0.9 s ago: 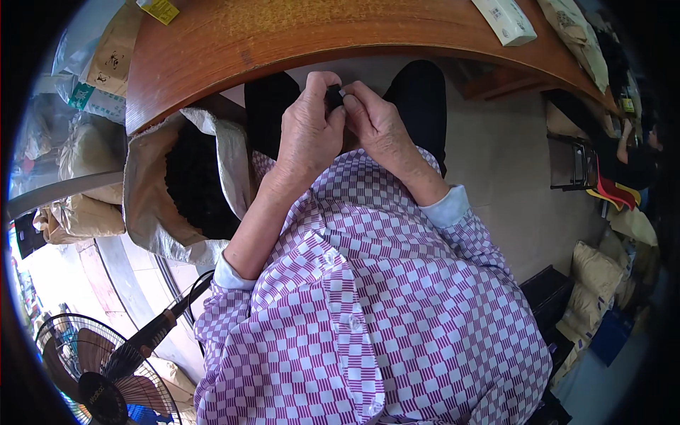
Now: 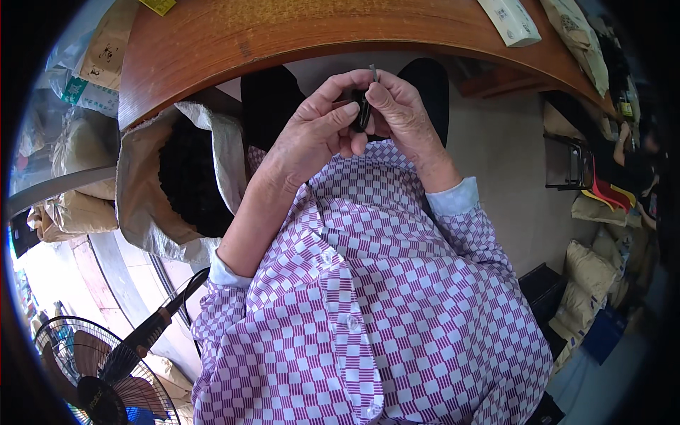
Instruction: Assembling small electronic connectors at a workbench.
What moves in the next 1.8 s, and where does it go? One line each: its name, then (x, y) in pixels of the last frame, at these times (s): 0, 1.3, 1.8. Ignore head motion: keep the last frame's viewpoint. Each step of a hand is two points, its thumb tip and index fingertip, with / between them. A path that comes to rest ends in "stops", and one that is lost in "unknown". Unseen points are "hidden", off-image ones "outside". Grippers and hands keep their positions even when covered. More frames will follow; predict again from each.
small black plastic connector: (359, 110) (338, 91) hidden
small flat metal strip: (374, 74) (344, 91) hidden
left hand: (356, 101)/(369, 77) (342, 99)/(343, 73) (210, 122)/(200, 102)
right hand: (371, 84)/(359, 91) (350, 93)/(335, 84) (325, 28)/(326, 21)

